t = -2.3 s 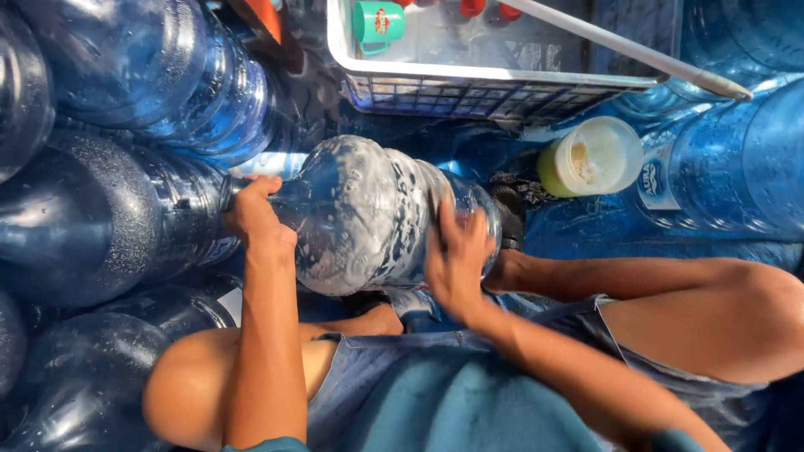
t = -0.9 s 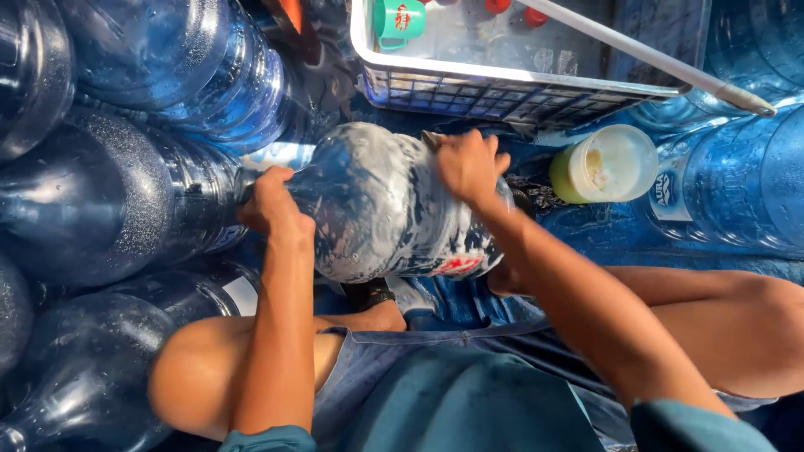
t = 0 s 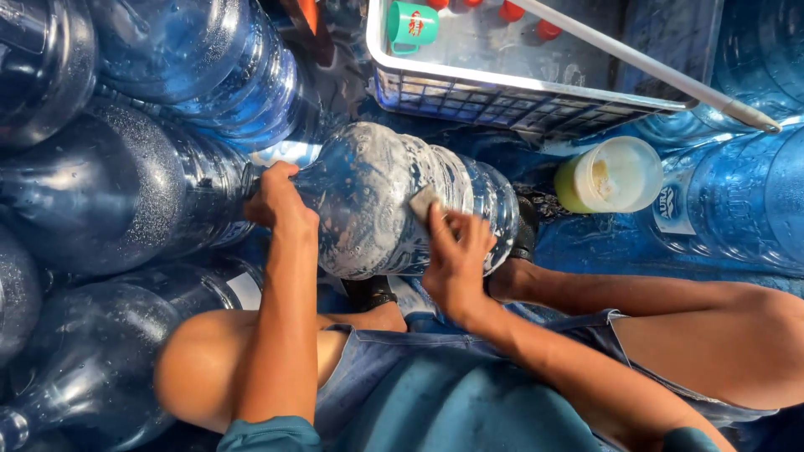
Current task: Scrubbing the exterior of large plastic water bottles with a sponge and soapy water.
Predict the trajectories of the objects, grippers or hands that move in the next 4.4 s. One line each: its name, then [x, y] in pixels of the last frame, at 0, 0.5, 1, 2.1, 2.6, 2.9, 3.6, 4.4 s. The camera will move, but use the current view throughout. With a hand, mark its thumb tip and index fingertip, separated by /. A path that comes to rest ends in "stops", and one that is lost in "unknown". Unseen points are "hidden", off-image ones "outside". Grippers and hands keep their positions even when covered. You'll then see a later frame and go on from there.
large soapy clear-blue water bottle: [396, 203] [391, 202] [392, 202] [390, 185] [391, 182] [387, 177] [389, 185] [394, 191]
small scrubbing sponge: [425, 203] [414, 148] [479, 223] [577, 160] [471, 142] [459, 200] [449, 193] [476, 186]
left hand: [297, 168]/[274, 180] [302, 165]/[271, 180] [283, 175]/[271, 185] [276, 155]/[240, 185] [283, 156]/[250, 181] [269, 163]/[240, 190] [273, 162]/[256, 176] [291, 165]/[265, 163]
right hand: [442, 235]/[437, 205] [428, 178]/[424, 166] [474, 249]/[476, 221] [567, 186]/[575, 167] [466, 171]/[473, 141] [456, 213]/[465, 181] [475, 206]/[460, 179] [474, 222]/[482, 186]

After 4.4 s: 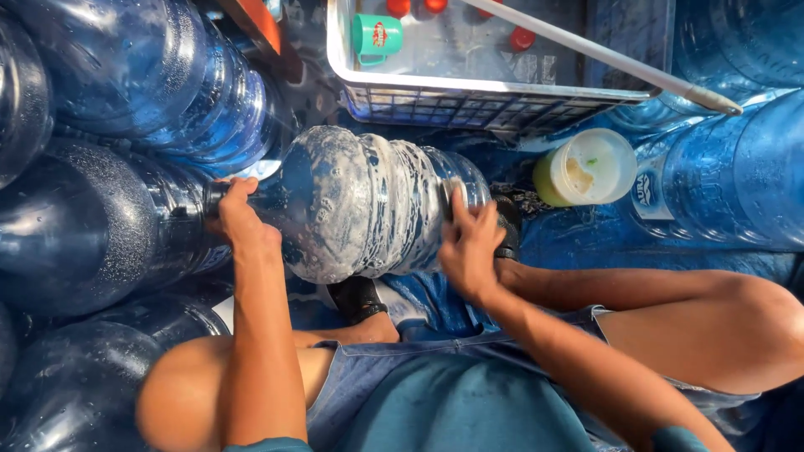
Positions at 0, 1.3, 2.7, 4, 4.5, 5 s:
large soapy clear-blue water bottle: [368, 206] [363, 209] [350, 221] [343, 187] [353, 206] [348, 206]
small scrubbing sponge: [451, 193] [458, 179] [438, 226] [424, 204] [418, 153] [422, 168]
left hand: [262, 189]/[235, 190] [264, 191]/[232, 181] [251, 187]/[224, 190] [236, 177]/[208, 163] [252, 177]/[223, 175] [243, 184]/[214, 182]
right hand: [452, 229]/[456, 192] [464, 221]/[454, 185] [431, 247]/[437, 215] [432, 233]/[434, 197] [428, 163]/[423, 178] [444, 196]/[442, 166]

